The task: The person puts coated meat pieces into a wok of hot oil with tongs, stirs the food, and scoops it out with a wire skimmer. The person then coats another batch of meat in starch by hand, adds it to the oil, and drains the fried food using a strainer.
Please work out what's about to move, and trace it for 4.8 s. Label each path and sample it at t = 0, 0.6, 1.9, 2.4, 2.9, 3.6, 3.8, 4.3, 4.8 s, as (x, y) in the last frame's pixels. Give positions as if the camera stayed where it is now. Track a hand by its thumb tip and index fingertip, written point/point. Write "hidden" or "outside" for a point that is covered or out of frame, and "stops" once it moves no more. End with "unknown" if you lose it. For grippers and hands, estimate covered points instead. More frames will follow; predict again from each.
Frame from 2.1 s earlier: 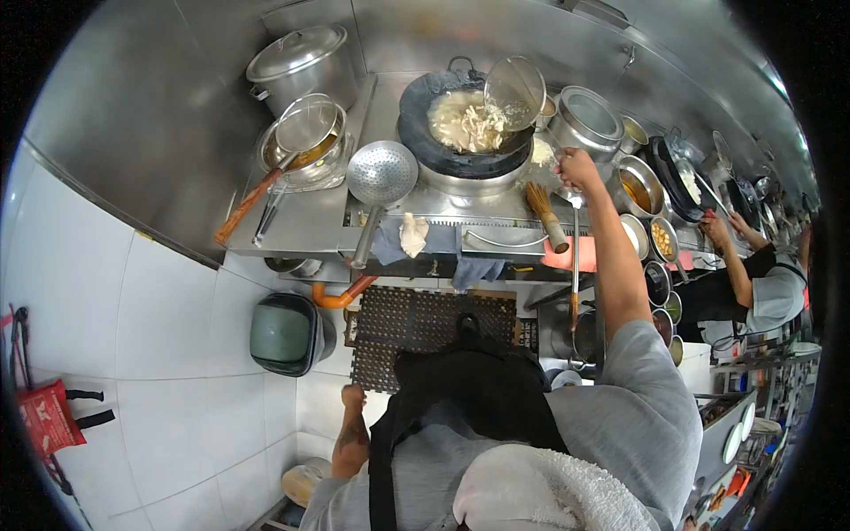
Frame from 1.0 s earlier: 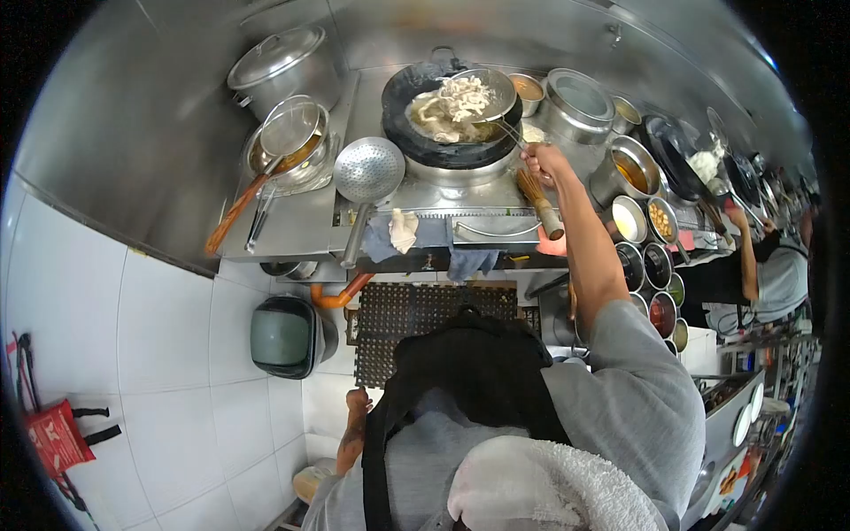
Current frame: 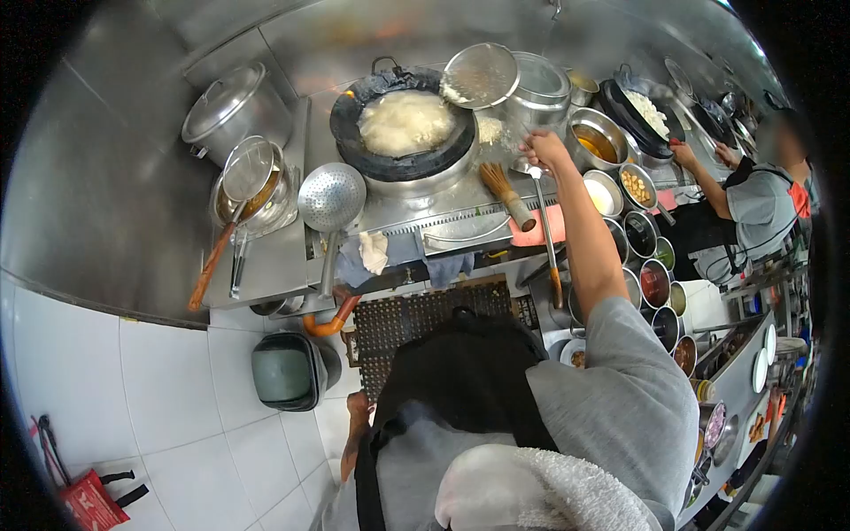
wire mesh skimmer with metal handle: (481, 77) (466, 54) (466, 71) (496, 94) (444, 64) (415, 104) (416, 97) (433, 69) (419, 124)
left hand: (373, 394)/(369, 397) (370, 412)/(375, 416) (363, 403)/(360, 404) (364, 403)/(367, 409) (372, 409)/(373, 411) (375, 416)/(375, 421) (371, 411)/(372, 416) (368, 414)/(369, 418) (383, 430)/(378, 432)
right hand: (527, 135)/(522, 138) (518, 123)/(521, 117) (510, 127)/(506, 134) (533, 147)/(535, 143) (500, 99)/(504, 105) (474, 151)/(474, 157) (479, 138)/(476, 145) (491, 108)/(491, 115) (484, 149)/(488, 157)

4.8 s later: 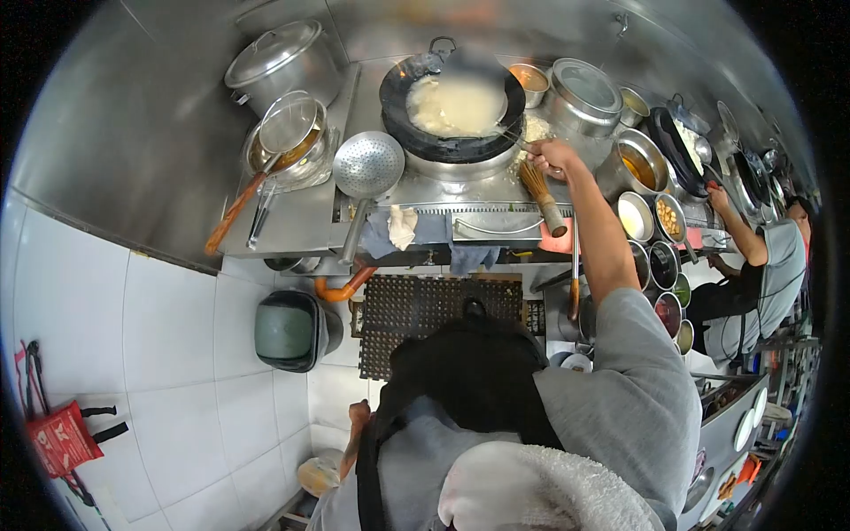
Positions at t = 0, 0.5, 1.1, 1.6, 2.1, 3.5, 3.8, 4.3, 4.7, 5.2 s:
wire mesh skimmer with metal handle: (475, 109) (514, 81) (567, 78) (563, 80) (466, 50) (291, 117) (283, 122) stops
blue-gray hand towel: (474, 259) (474, 259) (474, 259) (474, 259) (474, 259) (474, 259) (474, 259) (473, 258) (461, 287) (484, 274)
left hand: (373, 405)/(368, 406) (361, 373)/(364, 375) (374, 387)/(366, 380) (371, 389)/(366, 387) (371, 384)/(362, 381) (326, 383)/(323, 386) (352, 405)/(345, 404) (351, 405)/(346, 403) (424, 320)/(413, 315) (460, 318)/(455, 304)
right hand: (533, 148)/(535, 157) (546, 147)/(540, 149) (582, 143)/(578, 141) (576, 147)/(579, 147) (506, 131)/(508, 120) (299, 184)/(306, 177) (314, 253)/(317, 258) (467, 260)/(470, 261) (468, 291)/(465, 296) (500, 291)/(506, 284)

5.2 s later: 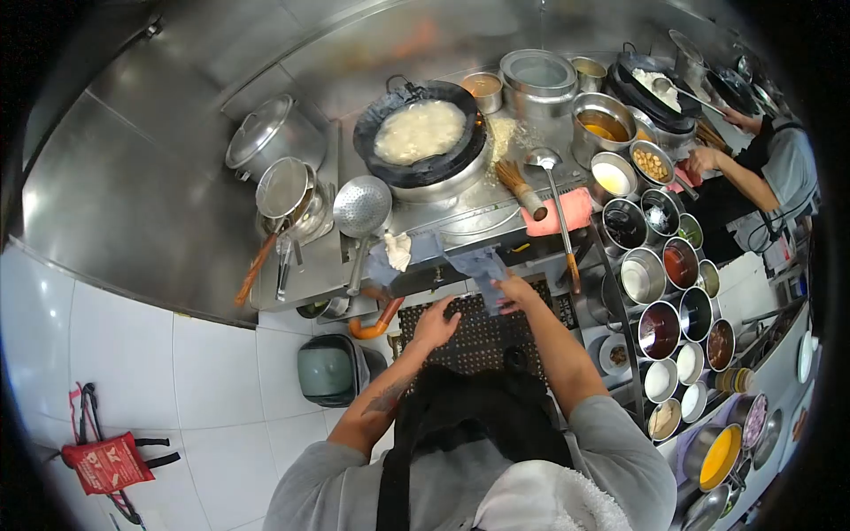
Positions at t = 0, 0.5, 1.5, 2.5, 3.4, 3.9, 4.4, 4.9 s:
wire mesh skimmer with metal handle: (282, 189) (282, 189) (396, 82) (281, 153) (276, 197) stops
left hand: (455, 315)/(451, 304) (290, 281)/(314, 277) (360, 157)/(361, 157) (295, 229)/(303, 227) (163, 509)/(150, 503) outside outside/(194, 527) (354, 427)/(363, 433)
right hand: (492, 283)/(500, 277) (513, 425)/(515, 428) (535, 406)/(542, 401) (508, 422)/(514, 416) (517, 470)/(526, 471) (521, 472)/(527, 473) (514, 476)/(523, 476) (512, 467)/(525, 466)

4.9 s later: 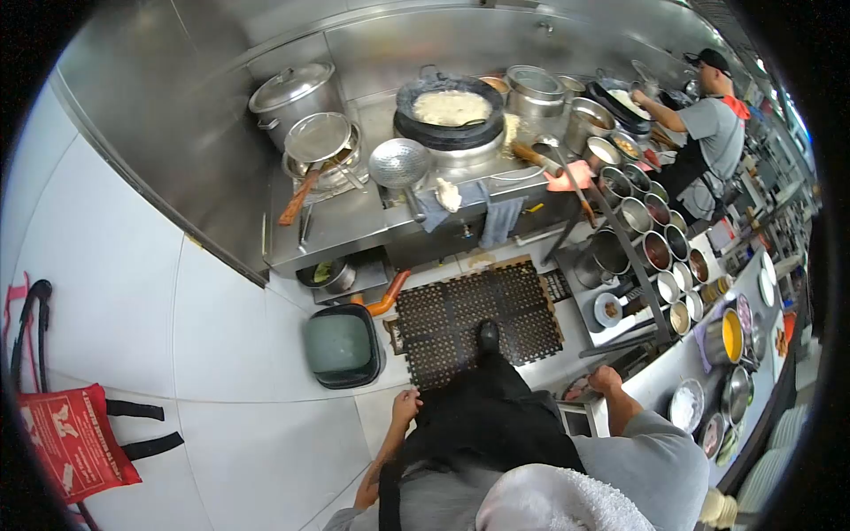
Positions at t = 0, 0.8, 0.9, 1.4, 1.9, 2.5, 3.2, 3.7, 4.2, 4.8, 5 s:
wire mesh skimmer with metal handle: (319, 138) (354, 107) (384, 84) (445, 101) (467, 88) (487, 65) (473, 92) (471, 77) (479, 89) (486, 75) (487, 69)
left hand: (410, 383)/(417, 391) (395, 161)/(407, 160) (430, 159)/(439, 157) (433, 332)/(432, 336) (432, 397)/(436, 400) (458, 342)/(457, 345) (478, 364)/(475, 369) (471, 370)/(472, 373) (488, 373)/(480, 375) (471, 361)/(469, 364) (468, 359)/(467, 364)
right hand: (587, 377)/(594, 376) (447, 164)/(444, 169) (440, 153)/(436, 160) (503, 106)/(502, 104) (505, 110)/(510, 111) (530, 91)/(534, 95) (531, 113)/(525, 114) (525, 105)/(522, 107) (513, 110)/(513, 113) (532, 107)/(530, 108) (535, 99)/(530, 97)

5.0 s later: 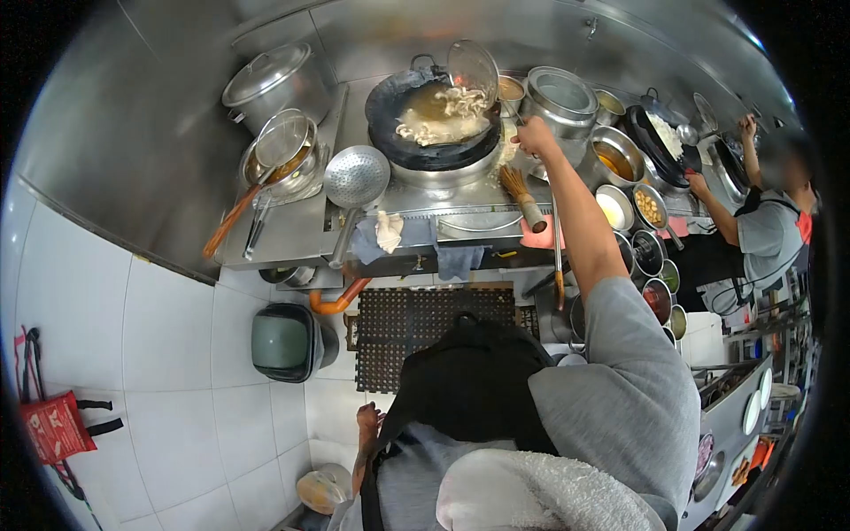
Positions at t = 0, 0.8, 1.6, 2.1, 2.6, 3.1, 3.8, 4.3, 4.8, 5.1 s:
wire mesh skimmer with metal handle: (473, 76) (525, 80) (431, 80) (454, 71) (471, 94) (450, 112) (483, 74) (430, 117) (480, 82) (492, 77)
left hand: (373, 402)/(374, 403) (376, 404)/(378, 405) (400, 412)/(391, 409) (452, 251)/(450, 255) (368, 405)/(366, 410) (377, 412)/(380, 415) (386, 415)/(383, 409) (389, 421)/(381, 420) (386, 419)/(382, 416) (379, 416)/(375, 413)
right hand: (520, 130)/(518, 124) (545, 156)/(548, 151) (487, 140)/(489, 128) (510, 121)/(506, 112) (515, 124)/(517, 131) (497, 159)/(495, 164) (526, 122)/(521, 127) (486, 150)/(481, 152) (512, 132)/(511, 140) (528, 125)/(524, 129)

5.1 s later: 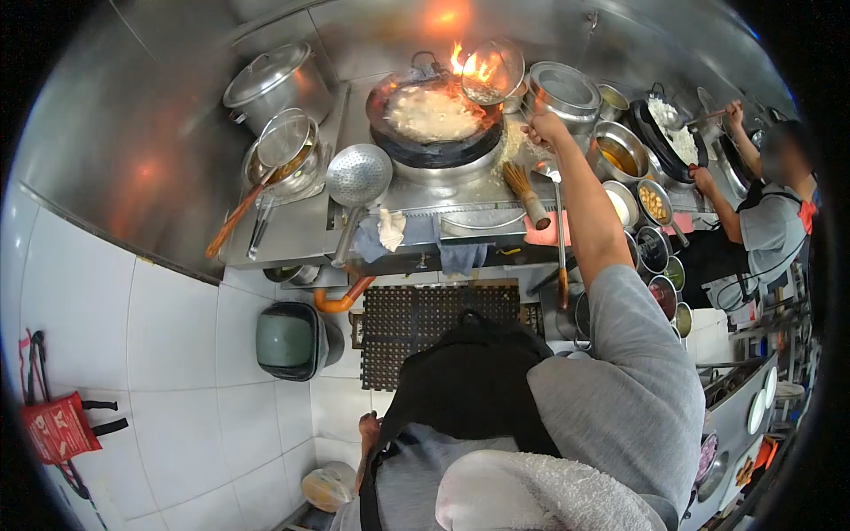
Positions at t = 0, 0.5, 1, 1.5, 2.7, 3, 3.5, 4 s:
wire mesh skimmer with metal handle: (493, 73) (514, 107) (447, 66) (460, 62) (437, 115) (437, 115) (437, 115) (428, 92)
blue-gray hand towel: (461, 258) (461, 258) (461, 258) (461, 258) (462, 279) (460, 267) (479, 258) (467, 250)
left hand: (383, 415)/(379, 412) (386, 405)/(381, 402) (380, 409)/(381, 411) (390, 423)/(387, 420) (386, 361)/(380, 357) (449, 278)/(463, 284) (481, 249)/(467, 239) (476, 129)/(471, 135)
right hand: (530, 121)/(525, 124) (554, 149)/(555, 150) (491, 121)/(493, 122) (494, 107)/(495, 110) (462, 320)/(469, 314) (458, 289)/(451, 301) (476, 275)/(487, 286) (530, 319)/(530, 318)

